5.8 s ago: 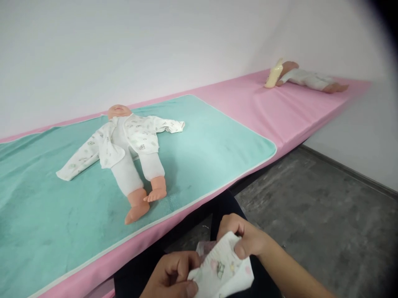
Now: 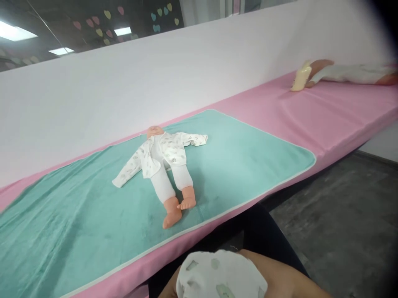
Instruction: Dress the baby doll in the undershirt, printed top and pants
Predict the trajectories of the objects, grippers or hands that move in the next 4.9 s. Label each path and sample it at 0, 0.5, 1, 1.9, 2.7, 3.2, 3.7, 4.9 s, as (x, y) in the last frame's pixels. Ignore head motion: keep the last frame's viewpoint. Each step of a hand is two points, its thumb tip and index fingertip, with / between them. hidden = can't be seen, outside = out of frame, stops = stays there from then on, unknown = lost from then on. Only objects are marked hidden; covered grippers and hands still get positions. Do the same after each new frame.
white printed baby pants: hidden (207, 268) (165, 229) (180, 224) (168, 219) (168, 199) (158, 202) (161, 193)

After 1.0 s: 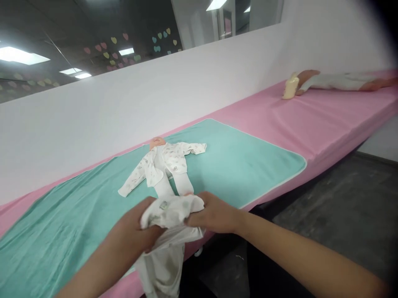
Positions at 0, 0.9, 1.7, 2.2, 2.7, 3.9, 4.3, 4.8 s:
white printed baby pants: (169, 232) (182, 228) (172, 224) (171, 207) (163, 209) (165, 200) (157, 207) (162, 204)
left hand: (162, 228)/(166, 218) (183, 191)/(185, 181) (155, 186)/(155, 192) (156, 188)/(155, 184) (155, 192)/(154, 189) (158, 191)/(160, 187) (146, 182)/(147, 187) (160, 199)/(161, 192)
right hand: (181, 227)/(183, 227) (204, 200)/(186, 183) (192, 180)/(193, 175) (197, 178)/(195, 172) (158, 183)/(153, 177) (164, 180)/(160, 178) (158, 200)/(156, 198) (155, 186)/(153, 186)

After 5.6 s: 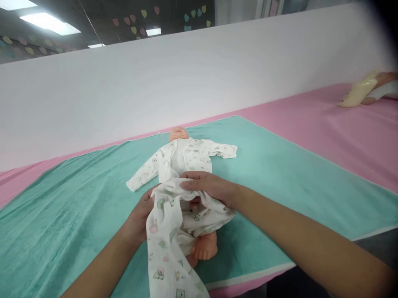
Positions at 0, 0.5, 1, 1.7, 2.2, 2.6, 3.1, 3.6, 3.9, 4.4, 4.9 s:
white printed baby pants: (175, 227) (184, 233) (201, 223) (194, 222) (192, 228) (178, 228) (187, 220) (183, 217) (185, 234) (185, 223) (190, 223)
left hand: (167, 195)/(173, 193) (172, 190)/(167, 201) (179, 218)/(187, 198) (168, 199)/(181, 186) (181, 237)/(189, 210) (171, 206)/(180, 202) (184, 212)/(185, 200) (173, 193)/(178, 179) (174, 227)/(179, 201) (170, 206)/(179, 189) (181, 229)/(186, 202)
right hand: (183, 187)/(176, 188) (192, 239)/(186, 236) (188, 189)/(181, 194) (189, 180)/(181, 190) (188, 178)/(185, 199) (186, 241)/(169, 220) (185, 205)/(177, 199) (191, 205)/(179, 196) (188, 236)/(173, 220) (188, 220)/(173, 206) (185, 219)/(173, 207)

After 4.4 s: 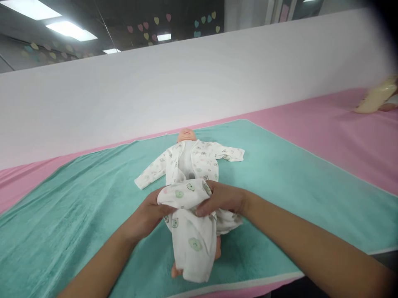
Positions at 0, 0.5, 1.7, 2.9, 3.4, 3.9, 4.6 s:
white printed baby pants: (193, 222) (196, 223) (198, 211) (170, 255) (168, 258) (166, 248) (182, 224)
left hand: (179, 204)/(187, 188) (189, 227)/(194, 202) (187, 208)/(181, 183) (176, 259)/(179, 280) unknown
right hand: (197, 218)/(182, 204) (194, 217)/(182, 205) (197, 221)/(189, 214) (182, 256)/(180, 240) (182, 254)/(173, 234) (187, 250)/(171, 226) (192, 220)/(179, 212)

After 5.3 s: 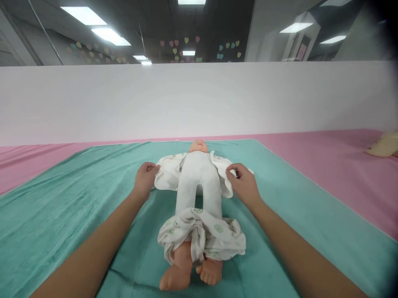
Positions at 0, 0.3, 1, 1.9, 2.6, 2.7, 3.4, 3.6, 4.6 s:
white printed baby pants: (200, 232) (200, 232) (195, 248) (201, 228) (198, 211) (197, 206) stops
white printed baby top: (197, 170) (200, 172) (208, 167) stops
left hand: (161, 167)/(158, 168) (153, 177)/(153, 173) (196, 233)/(187, 252) (186, 198)/(183, 200) (186, 172)/(189, 172) (187, 168)/(189, 169) (190, 158)/(192, 159) (194, 155)/(192, 157) (184, 189)/(190, 183)
right hand: (231, 173)/(228, 172) (254, 175)/(252, 175) (197, 219)/(210, 225) (215, 202)/(213, 198) (210, 174)/(209, 174) (205, 167)/(207, 168) (208, 159)/(203, 159) (208, 157)/(207, 156) (220, 181)/(220, 180)

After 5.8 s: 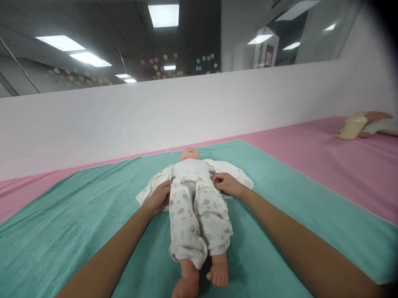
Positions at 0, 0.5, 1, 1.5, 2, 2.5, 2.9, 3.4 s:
white printed baby pants: (199, 215) (200, 218) (202, 219) (204, 221) (204, 222) (202, 222) stops
left hand: (177, 188)/(174, 190) (179, 192)/(173, 188) (178, 190)/(174, 186) (179, 185)/(178, 190) (180, 186)/(176, 193) (180, 177)/(175, 182) (184, 174)/(187, 175) (185, 182)/(183, 184)
right hand: (214, 185)/(217, 186) (213, 186)/(211, 180) (218, 184)/(215, 181) (213, 174)/(214, 179) (211, 175)/(215, 178) (211, 173)/(215, 176) (206, 175)/(208, 177) (196, 165)/(199, 166)

